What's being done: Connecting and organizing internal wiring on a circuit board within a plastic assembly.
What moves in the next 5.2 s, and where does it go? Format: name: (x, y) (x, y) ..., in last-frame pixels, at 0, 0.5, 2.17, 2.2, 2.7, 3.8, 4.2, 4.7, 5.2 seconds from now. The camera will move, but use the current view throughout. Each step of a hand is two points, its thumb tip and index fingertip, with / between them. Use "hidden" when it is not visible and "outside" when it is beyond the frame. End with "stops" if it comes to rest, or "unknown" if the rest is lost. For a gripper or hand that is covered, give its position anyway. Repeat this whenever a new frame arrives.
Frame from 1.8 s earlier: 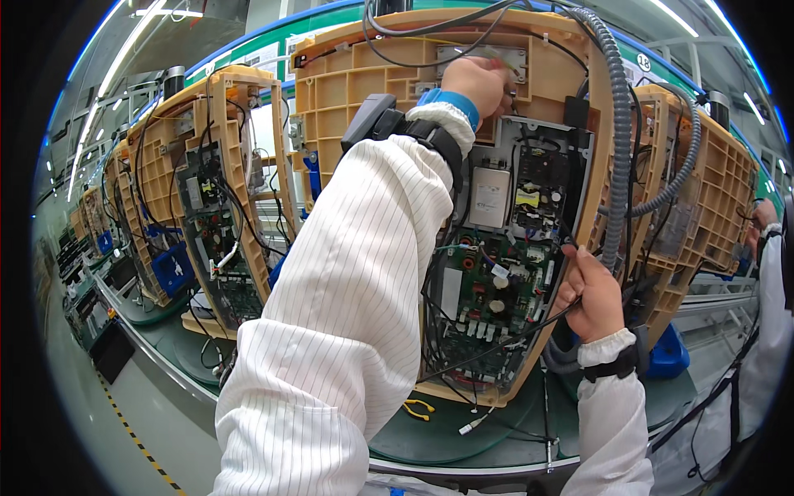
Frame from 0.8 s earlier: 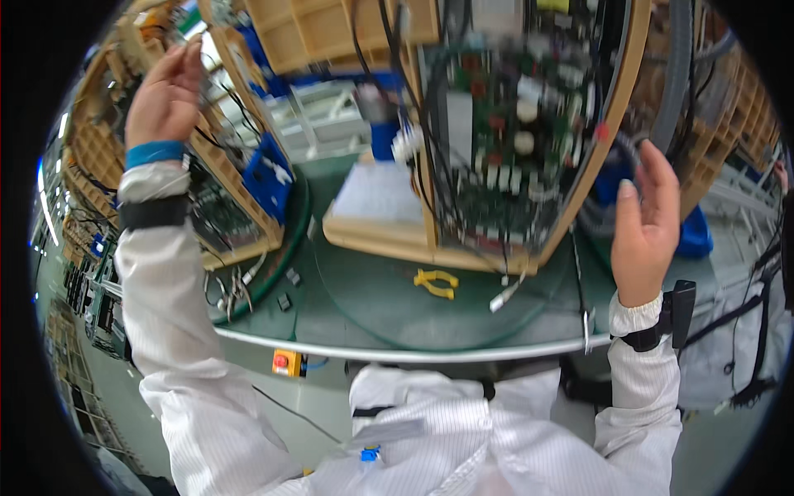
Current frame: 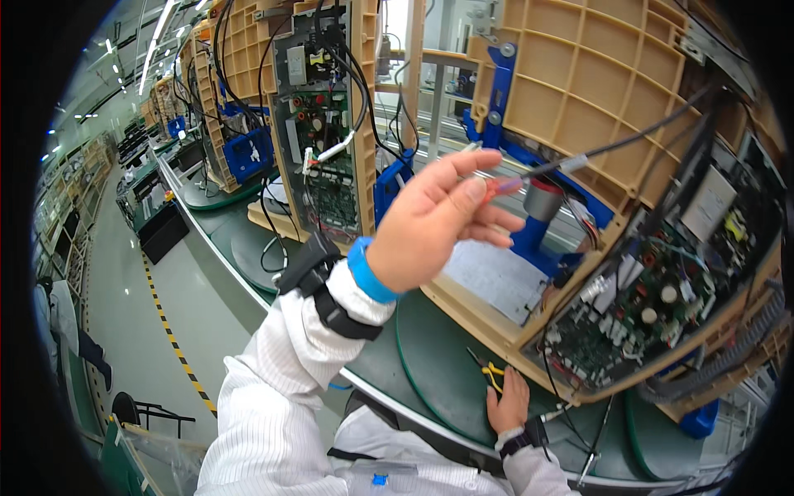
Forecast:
yellow-handled needle-nose pliers: (489, 372) (493, 379) outside outside outside outside stops
black cable with red terminals: (627, 140) (616, 134) outside outside outside outside stops
left hand: (477, 180)/(497, 158) (482, 161)/(504, 151) outside outside outside outside outside outside outside
right hand: (491, 390)/(510, 368) (491, 396)/(511, 374) (578, 6)/(563, 13) (578, 7)/(566, 15) outside outside outside outside outside

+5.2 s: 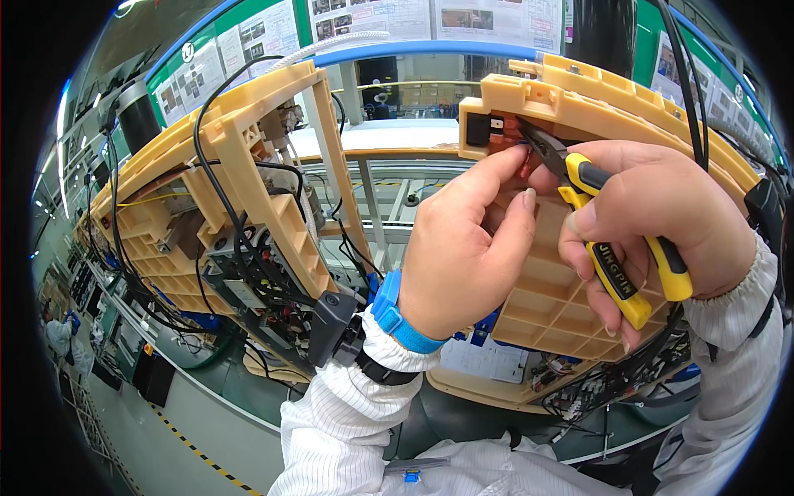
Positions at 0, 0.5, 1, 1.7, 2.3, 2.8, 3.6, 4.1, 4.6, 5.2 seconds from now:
yellow-handled needle-nose pliers: (591, 201) (588, 200) (583, 197) (517, 216) (583, 302) (574, 255) (537, 247) (361, 225) (299, 184) (258, 188)
black cable with red terminals: (573, 141) (567, 143) (571, 143) (567, 143) (621, 192) (605, 184) (559, 151) (538, 142) (541, 126) (546, 129)
left hand: (530, 202)/(523, 155) (527, 209)/(516, 154) (515, 185)/(496, 148) (505, 153)/(495, 133) (494, 155)/(498, 136) (500, 141)/(504, 113) (507, 130)/(476, 72) (536, 118)/(518, 91) (537, 135)/(508, 90) (537, 127)/(509, 88)
right hand: (596, 219)/(553, 204) (588, 224)/(546, 210) (581, 219)/(545, 205) (533, 218)/(516, 199) (583, 315)/(552, 276) (579, 281)/(556, 247) (576, 256)/(527, 209) (556, 228)/(541, 214) (561, 235)/(562, 201) (573, 212)/(567, 199)

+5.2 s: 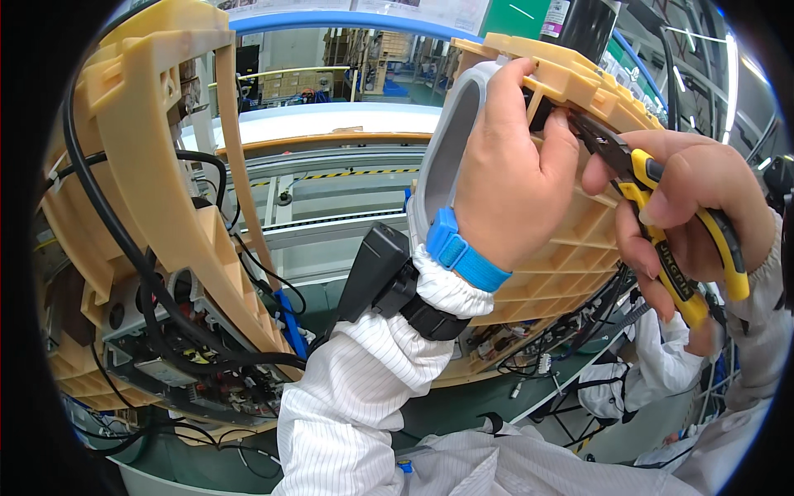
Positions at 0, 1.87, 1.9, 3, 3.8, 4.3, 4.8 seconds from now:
yellow-handled needle-nose pliers: (645, 188) (595, 283) (596, 289) (470, 413) (475, 399) stops
black cable with red terminals: (568, 118) (629, 193) (629, 193) hidden (642, 204) (654, 211) (659, 195)
left hand: (562, 116)/(526, 70) (517, 138)/(517, 91) (513, 137)/(515, 89) (388, 103)/(393, 73) (568, 187)/(595, 165) (604, 187)/(618, 177) (602, 156)/(618, 146)
right hand: (677, 210)/(615, 188) (604, 310)/(557, 256) (601, 324)/(555, 268) (477, 421)/(474, 413) (664, 249)/(658, 228) (648, 220)/(653, 200) (646, 226)/(653, 204)

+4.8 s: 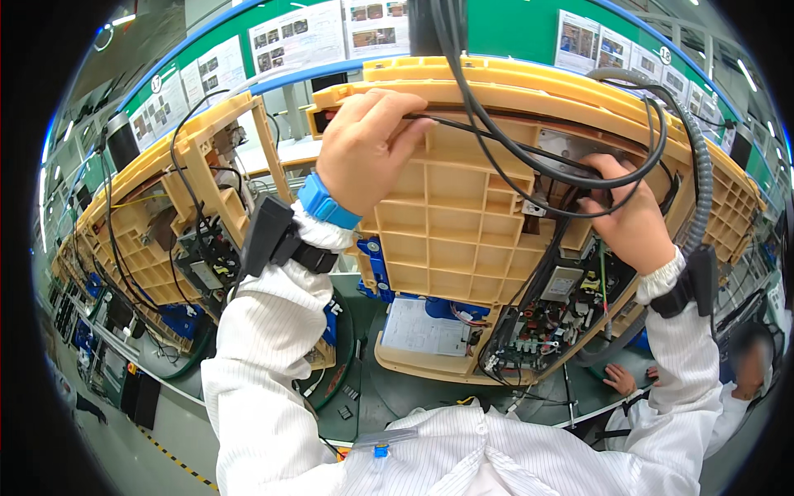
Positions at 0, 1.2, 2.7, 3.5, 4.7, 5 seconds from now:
black cable with red terminals: (490, 135) (470, 115) (551, 148) (624, 172) (604, 163) (613, 157)
left hand: (417, 123)/(423, 109) (424, 145)/(408, 101) (421, 142)/(400, 101) (586, 302)/(595, 262) (575, 313)/(587, 280) (606, 270)/(628, 240)
right hand: (593, 198)/(590, 167) (641, 159)/(645, 147) (618, 215)/(624, 207) (617, 195)/(623, 191) (559, 312)/(562, 310) (556, 312)/(555, 313)

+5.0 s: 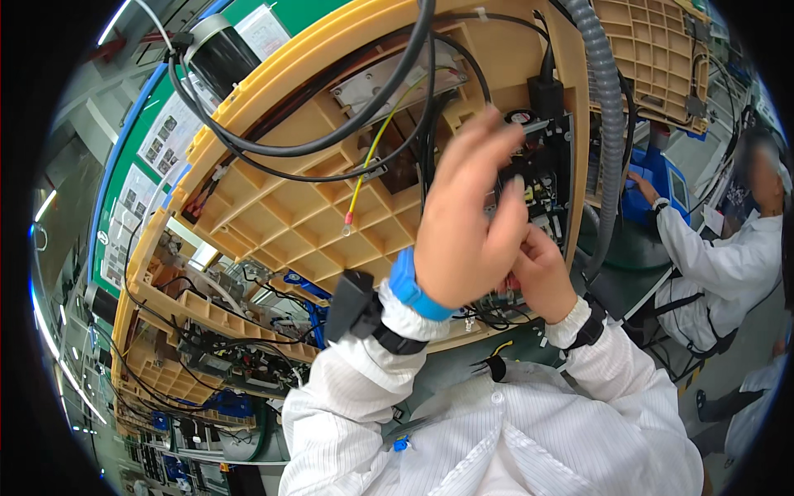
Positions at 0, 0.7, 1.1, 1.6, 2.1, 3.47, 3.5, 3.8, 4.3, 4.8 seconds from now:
black cable with red terminals: (459, 50) (390, 3) (368, 10) (386, 25) (376, 45) (470, 16) (471, 16) (474, 18) (509, 35) (509, 35)
yellow-green ground wire with ring terminal: (375, 146) (375, 146) (375, 146) (375, 146) (375, 146) (432, 95) (432, 92) (438, 100) (441, 99) (461, 110)
left hand: (503, 183)/(512, 133) (479, 69)/(490, 20) (468, 51)/(473, 17) (378, 173)/(367, 100) (336, 151)/(318, 106) (459, 113)/(460, 105) (458, 103)/(461, 95) (459, 105)/(459, 104) (472, 117)/(459, 118) (464, 124)/(450, 116)
right hand: (502, 246)/(503, 246) (493, 214)/(488, 221) (486, 77)/(479, 42) (535, 34)/(511, 6) (538, 29)/(507, 11) (486, 163)/(473, 165) (484, 161)/(472, 167) (483, 167)/(481, 174) (488, 181)/(494, 156) (489, 173)/(487, 170)

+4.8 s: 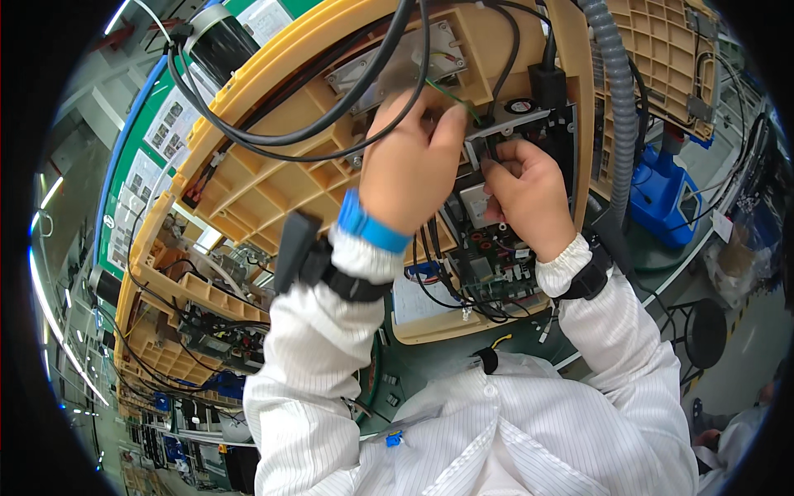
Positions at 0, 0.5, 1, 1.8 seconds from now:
yellow-green ground wire with ring terminal: (457, 99) (470, 109) (474, 108) hidden
left hand: (458, 113)/(445, 105) (496, 161)/(486, 170) (460, 175)/(450, 161) unknown
right hand: (485, 163)/(485, 160) (501, 182)/(492, 187) (503, 194)/(488, 194) (530, 195)/(504, 187)

